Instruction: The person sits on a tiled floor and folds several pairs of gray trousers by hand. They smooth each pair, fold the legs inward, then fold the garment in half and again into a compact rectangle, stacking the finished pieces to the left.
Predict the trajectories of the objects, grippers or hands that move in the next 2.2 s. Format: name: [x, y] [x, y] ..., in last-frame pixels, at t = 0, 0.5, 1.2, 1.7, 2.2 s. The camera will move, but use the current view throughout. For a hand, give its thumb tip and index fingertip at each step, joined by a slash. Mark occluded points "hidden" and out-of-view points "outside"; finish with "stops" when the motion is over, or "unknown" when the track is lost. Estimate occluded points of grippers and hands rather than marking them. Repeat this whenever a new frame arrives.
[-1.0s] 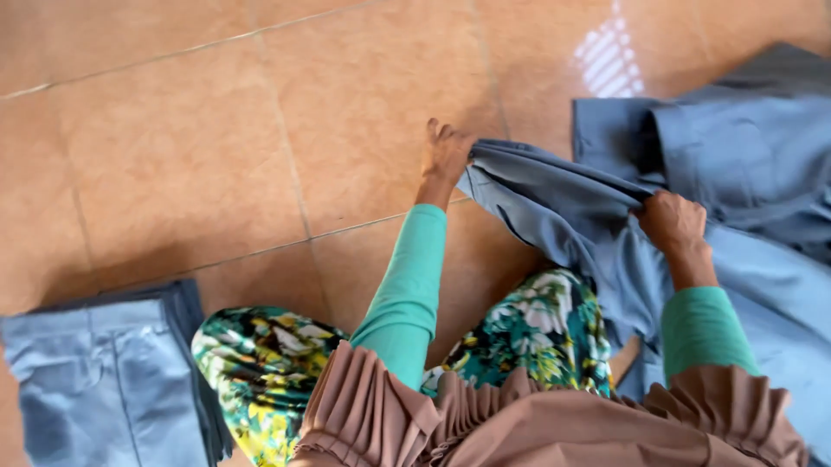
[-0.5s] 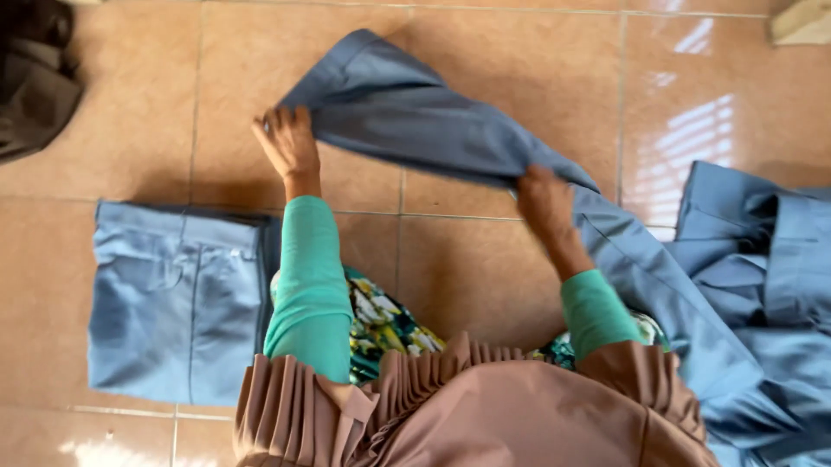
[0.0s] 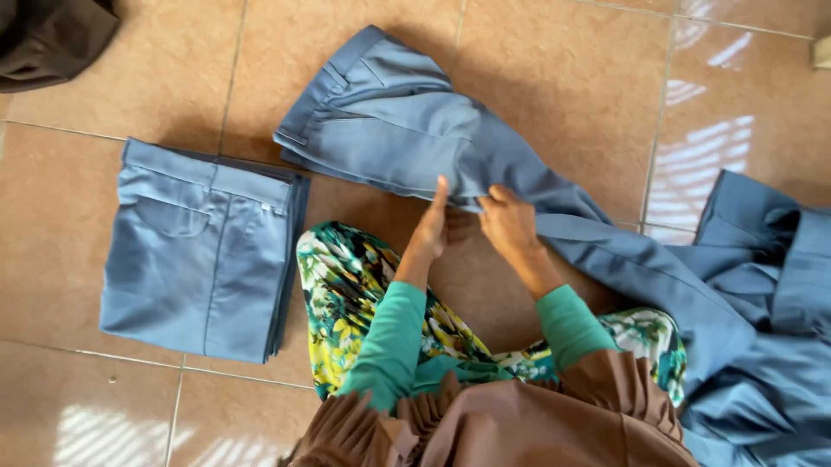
gray-blue trousers: [500, 169] [454, 162] [401, 166] [398, 107] [393, 143]
left hand: [446, 176]/[448, 199] [322, 120]/[334, 132] [425, 184]/[418, 211] [403, 78]/[400, 82] [314, 167]/[311, 185]
right hand: [484, 211]/[484, 203] [508, 236]/[505, 234] [486, 245]/[477, 242] [581, 191]/[591, 163] [521, 278]/[518, 256]

